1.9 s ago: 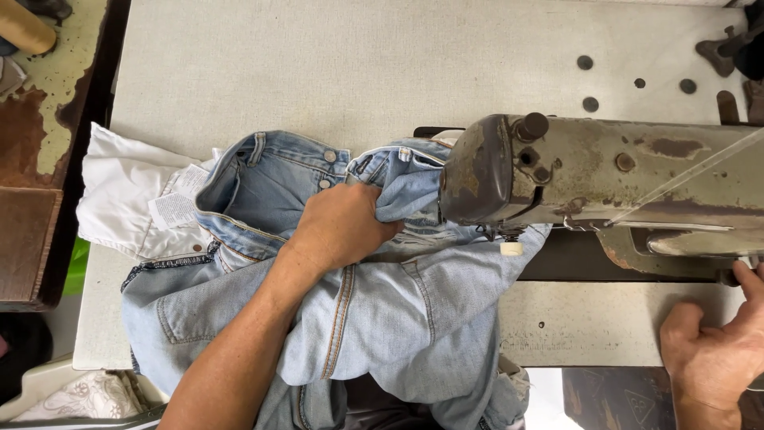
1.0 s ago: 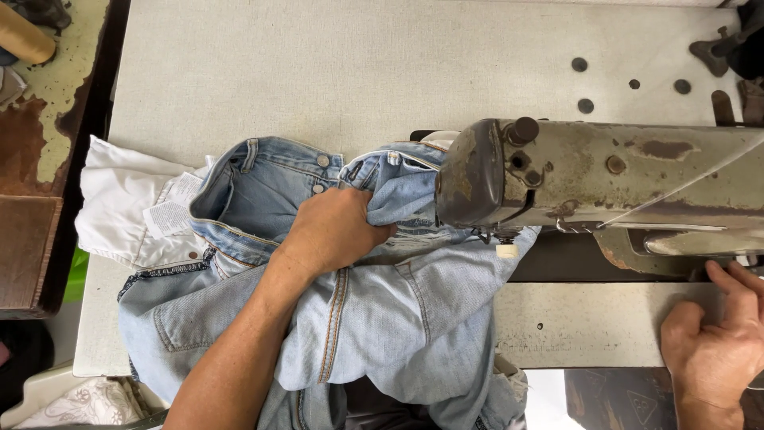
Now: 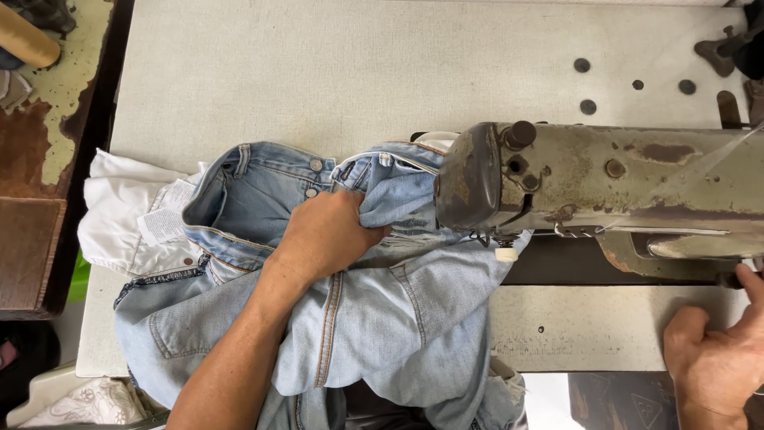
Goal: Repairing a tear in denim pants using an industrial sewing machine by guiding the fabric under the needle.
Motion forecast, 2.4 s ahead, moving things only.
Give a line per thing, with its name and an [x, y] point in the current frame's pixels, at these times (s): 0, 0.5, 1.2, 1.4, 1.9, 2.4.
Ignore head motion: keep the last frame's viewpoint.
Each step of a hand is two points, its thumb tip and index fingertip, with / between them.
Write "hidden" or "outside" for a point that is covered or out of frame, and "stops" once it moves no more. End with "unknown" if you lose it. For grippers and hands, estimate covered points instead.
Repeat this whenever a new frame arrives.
light blue denim jeans: [326, 281] [323, 279] [332, 295] [332, 295] [344, 299] [339, 295]
left hand: [389, 230]/[362, 224] [387, 225]/[360, 219] [385, 230]/[354, 222] [385, 230]/[355, 224] [408, 270]/[390, 251] [485, 341]/[457, 278]
right hand: [706, 312]/[744, 275] [712, 313]/[719, 270] [424, 334]/[440, 267] [437, 338]/[476, 309] [571, 327]/[581, 303] [693, 303]/[751, 272]

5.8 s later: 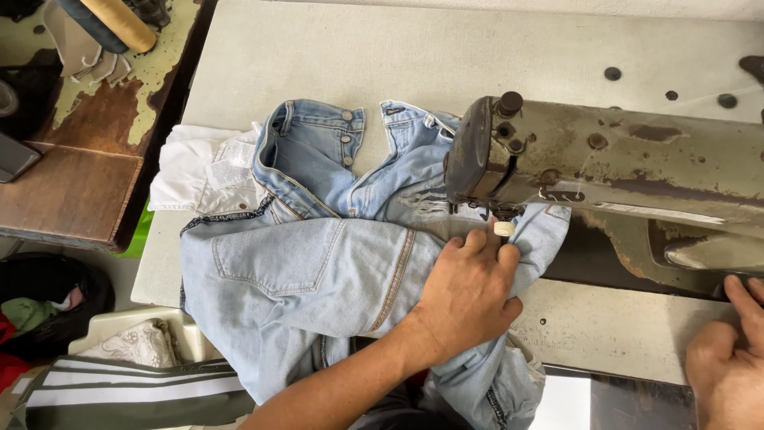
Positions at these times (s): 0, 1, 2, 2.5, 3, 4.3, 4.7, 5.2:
light blue denim jeans: [364, 251] [371, 254] [377, 250] [383, 250] [387, 246] [398, 252] [389, 257] [379, 256]
left hand: [515, 298]/[500, 270] [516, 302]/[503, 278] [526, 298]/[515, 268] [531, 297]/[520, 268] [535, 285]/[525, 257] [557, 323]/[536, 279] [429, 225]/[382, 185] [380, 201]/[375, 168]

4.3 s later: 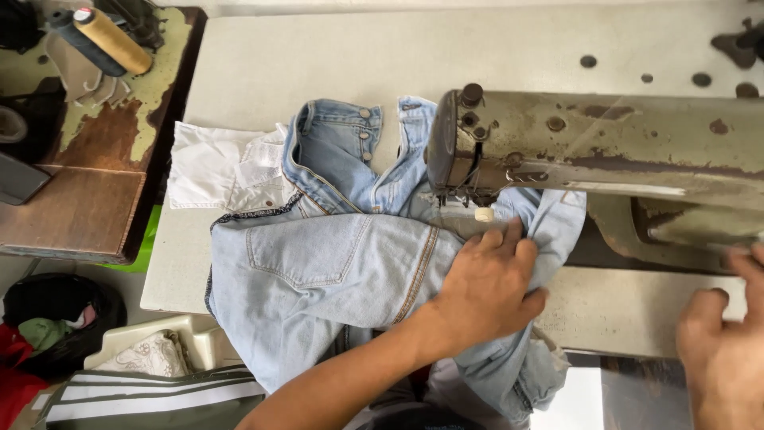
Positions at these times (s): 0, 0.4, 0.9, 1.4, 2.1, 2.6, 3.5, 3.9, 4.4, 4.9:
light blue denim jeans: [387, 245] [379, 250] [371, 250] [373, 251] [376, 252] [383, 253] [385, 249] [387, 252] [385, 251] [376, 245]
left hand: [543, 301]/[521, 262] [417, 218]/[370, 183] [370, 198]/[363, 167] [486, 262]/[462, 234] [511, 308]/[468, 254] [522, 302]/[476, 252] [522, 294]/[477, 245] [519, 306]/[478, 255] [471, 255]/[448, 242] [437, 224]/[435, 198]
right hand: [716, 300]/[710, 258] [429, 274]/[443, 226] [425, 280]/[457, 246] [472, 282]/[485, 242] [688, 272]/[692, 249] [687, 278]/[719, 247] [696, 274]/[710, 247] [695, 274]/[685, 250] [688, 275]/[691, 249] [456, 192]/[478, 194]

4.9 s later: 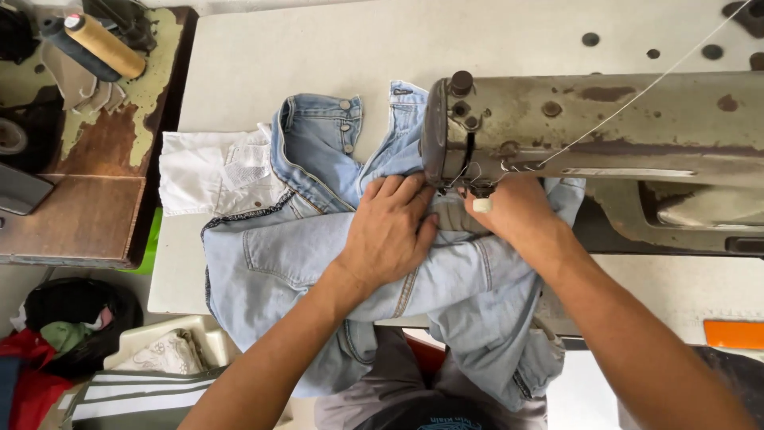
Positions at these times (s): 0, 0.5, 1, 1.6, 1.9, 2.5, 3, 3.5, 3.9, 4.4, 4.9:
light blue denim jeans: [377, 239] [375, 238] [368, 239] [362, 244] [366, 246] [378, 250] [380, 244] [385, 247] [387, 244] [390, 240] [393, 253]
left hand: [437, 216]/[434, 189] [433, 218]/[432, 187] [425, 224]/[424, 193] [441, 245]/[435, 224] [508, 302]/[486, 233] [512, 307]/[492, 249] [513, 297]/[498, 239] [518, 300]/[499, 248] [519, 304]/[498, 252] [516, 296]/[505, 243] [517, 325]/[512, 267]
right hand: [457, 181]/[479, 182] [464, 183]/[475, 172] [468, 180]/[473, 173] [484, 216]/[488, 200] [690, 240]/[711, 215] [703, 252]/[684, 267] [699, 256]/[688, 246] [694, 252]/[689, 243] [697, 252]/[687, 255] [699, 250]/[684, 258] [706, 246]/[691, 270]

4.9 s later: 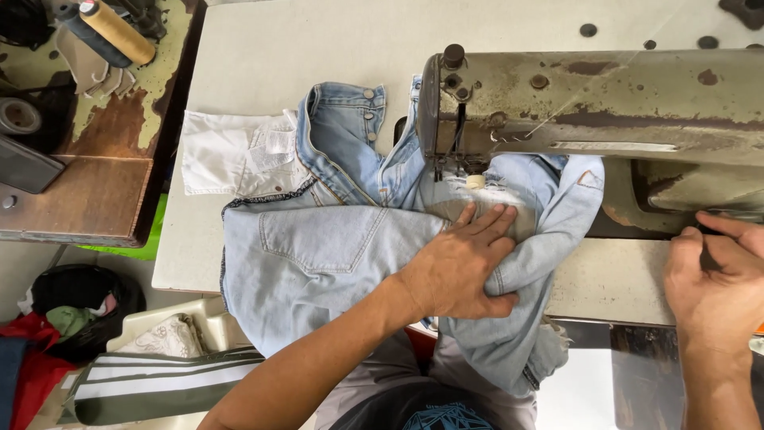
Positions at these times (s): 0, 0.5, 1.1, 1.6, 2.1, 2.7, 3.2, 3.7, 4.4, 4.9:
light blue denim jeans: [392, 234] [391, 235] [383, 241] [377, 234] [371, 232] [368, 237] [370, 242] [366, 241] [361, 240] [359, 230]
left hand: [510, 305]/[506, 250] [433, 195]/[387, 166] [415, 190]/[402, 193] [406, 186]/[394, 186] [401, 184]/[390, 185] [385, 193]/[381, 179] [479, 233]/[455, 192] [477, 246]/[474, 201] [470, 253]/[468, 207] [469, 236]/[467, 192]
right hand: [697, 234]/[683, 258] [501, 233]/[503, 202] [646, 225]/[665, 200] [695, 243]/[695, 218] [687, 242]/[705, 214] [696, 243]/[698, 216] [518, 200]/[549, 183] [671, 224]/[715, 196] [705, 250]/[701, 220] [708, 257]/[713, 221]

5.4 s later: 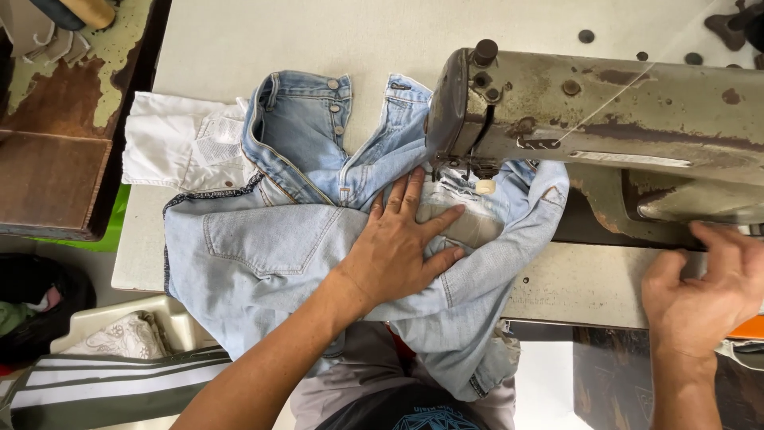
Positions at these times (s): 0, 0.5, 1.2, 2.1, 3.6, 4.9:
light blue denim jeans: [353, 229] [348, 221] [343, 216] [342, 224] [339, 215] [336, 220]
left hand: [462, 252]/[463, 204] [460, 235]/[461, 188] [450, 239]/[455, 193] [469, 224]/[456, 174] [459, 225]/[461, 176] [455, 238]/[462, 189]

